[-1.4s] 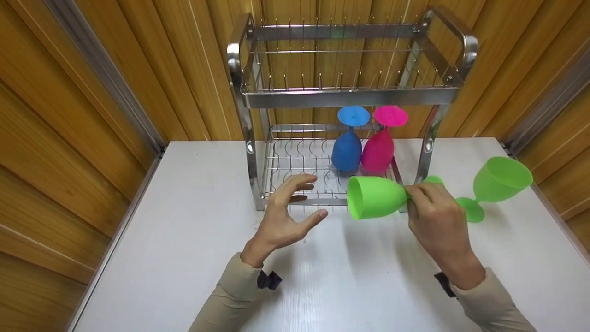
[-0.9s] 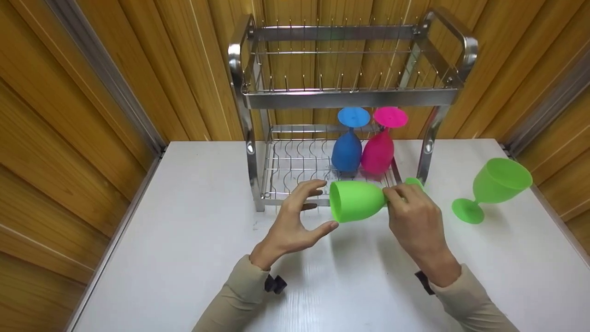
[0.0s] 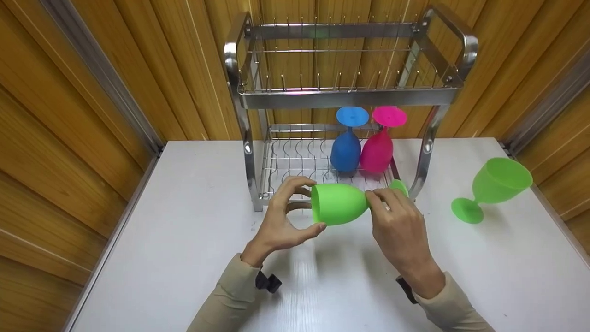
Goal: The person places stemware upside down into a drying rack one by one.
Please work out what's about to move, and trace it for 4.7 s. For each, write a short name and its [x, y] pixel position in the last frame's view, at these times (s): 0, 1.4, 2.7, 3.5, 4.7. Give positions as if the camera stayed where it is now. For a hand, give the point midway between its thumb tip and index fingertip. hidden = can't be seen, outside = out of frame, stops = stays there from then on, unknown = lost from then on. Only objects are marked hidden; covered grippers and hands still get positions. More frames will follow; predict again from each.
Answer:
green plastic goblet: [349, 203] [360, 200] [357, 165] [318, 149] [313, 144]
left hand: [326, 206] [326, 205] [272, 174] [253, 171] [259, 173]
right hand: [375, 201] [388, 196] [382, 151] [327, 135] [320, 130]

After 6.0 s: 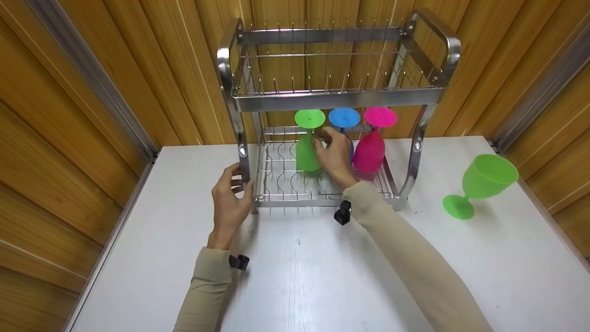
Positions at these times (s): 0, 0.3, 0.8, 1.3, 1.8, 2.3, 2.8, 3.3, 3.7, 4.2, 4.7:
green plastic goblet: [482, 184] [482, 184] [482, 184] [482, 184] [482, 184] [482, 184] [482, 184] [482, 182] [484, 183] [479, 181] [451, 183]
left hand: [254, 175] [254, 175] [254, 177] [255, 177] [254, 177] [254, 177] [254, 178] [254, 178] [254, 177] [249, 173] [274, 178]
right hand: [319, 138] [324, 146] [357, 164] [405, 181] [457, 201] [482, 208] [473, 202] [466, 198] [469, 197] [471, 196] [464, 198]

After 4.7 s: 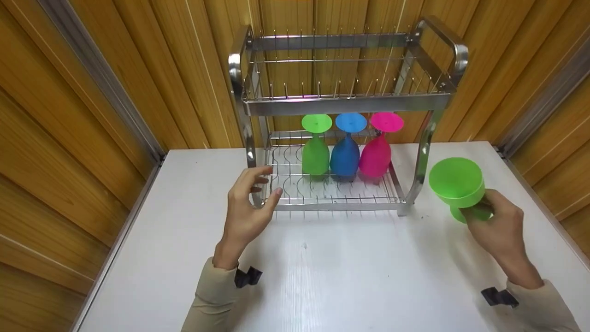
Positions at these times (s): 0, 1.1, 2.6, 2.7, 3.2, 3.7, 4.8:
green plastic goblet: [459, 188] [391, 203] [351, 207] [350, 205] [339, 187] [348, 192] [348, 188]
left hand: [282, 182] [328, 209] [330, 210] [328, 209] [311, 194] [317, 197] [302, 192]
right hand: [471, 203] [418, 200] [375, 206] [373, 206] [367, 208] [380, 191] [380, 172]

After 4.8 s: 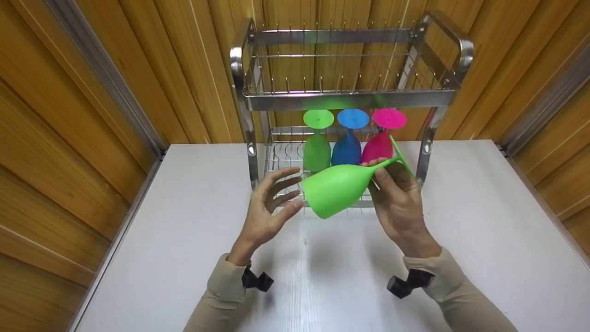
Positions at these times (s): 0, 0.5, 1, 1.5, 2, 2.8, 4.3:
green plastic goblet: [348, 184] [321, 175] [297, 166] [289, 158] [287, 154] [284, 151] [287, 149]
left hand: [303, 188] [259, 170] [260, 173] stops
right hand: [382, 169] [338, 156] [304, 147] [294, 143] [292, 140] [288, 137] [314, 164]

